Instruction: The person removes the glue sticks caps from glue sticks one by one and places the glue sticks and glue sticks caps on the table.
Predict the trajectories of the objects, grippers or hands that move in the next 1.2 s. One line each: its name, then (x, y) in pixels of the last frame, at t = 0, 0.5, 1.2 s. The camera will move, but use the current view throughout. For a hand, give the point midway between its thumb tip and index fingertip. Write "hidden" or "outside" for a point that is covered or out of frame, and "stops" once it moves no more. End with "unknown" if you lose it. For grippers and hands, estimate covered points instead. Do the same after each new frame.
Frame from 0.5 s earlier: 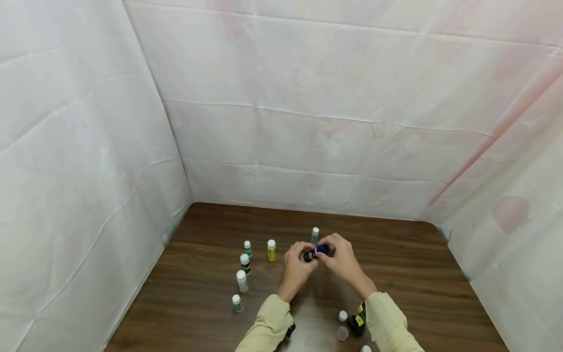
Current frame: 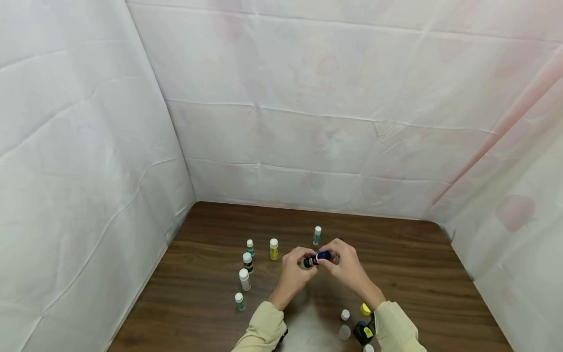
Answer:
left hand: (316, 262) (313, 268) (305, 271)

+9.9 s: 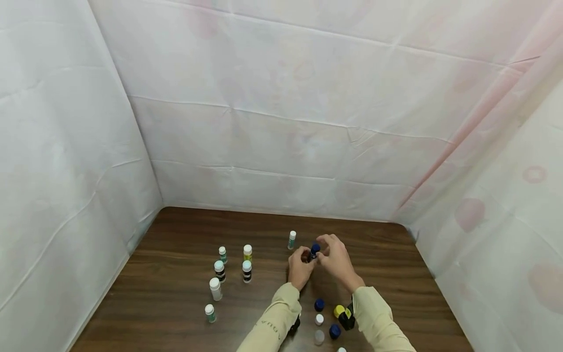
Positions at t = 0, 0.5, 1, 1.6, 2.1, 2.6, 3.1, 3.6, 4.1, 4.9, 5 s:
dark navy glue stick: (312, 255) (310, 254) (308, 252) (309, 254) (309, 261) (310, 268) (308, 271) (304, 271) (302, 272) (288, 276) (286, 276)
dark blue cap: (316, 248) (316, 246) (319, 245) (323, 248) (323, 256) (326, 263) (324, 266) (329, 261) stops
left hand: (314, 257) (312, 254) (314, 252) (313, 256) (312, 263) (313, 270) (311, 273) (302, 274) (301, 275) (288, 279) (286, 280)
right hand: (315, 249) (315, 248) (314, 247) (317, 250) (318, 258) (319, 265) (317, 269) (323, 263) (320, 265) stops

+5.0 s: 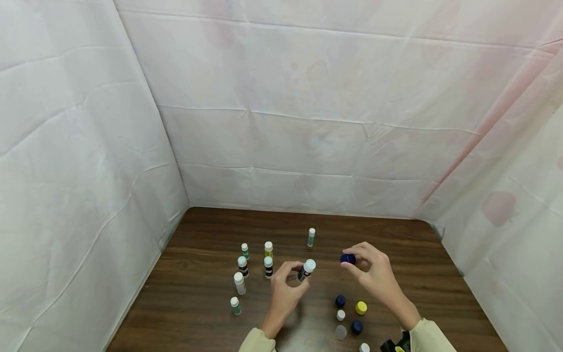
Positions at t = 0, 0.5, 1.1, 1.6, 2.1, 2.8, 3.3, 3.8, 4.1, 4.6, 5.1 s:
dark navy glue stick: (306, 270) (297, 273) (281, 276) (273, 278) (269, 281) (268, 281) (266, 282) (266, 282) (266, 279) (266, 279) hidden
dark blue cap: (348, 259) (349, 261) (350, 264) (351, 265) (356, 269) (365, 286) (372, 302) (375, 316) (377, 320) stops
left hand: (306, 275) (296, 277) (281, 280) (273, 281) (269, 283) (267, 284) (266, 286) (267, 282) (267, 275) (276, 263) (287, 255)
right hand: (342, 263) (342, 265) (344, 267) (346, 269) (352, 274) (361, 291) (368, 305) (372, 318) (374, 324) stops

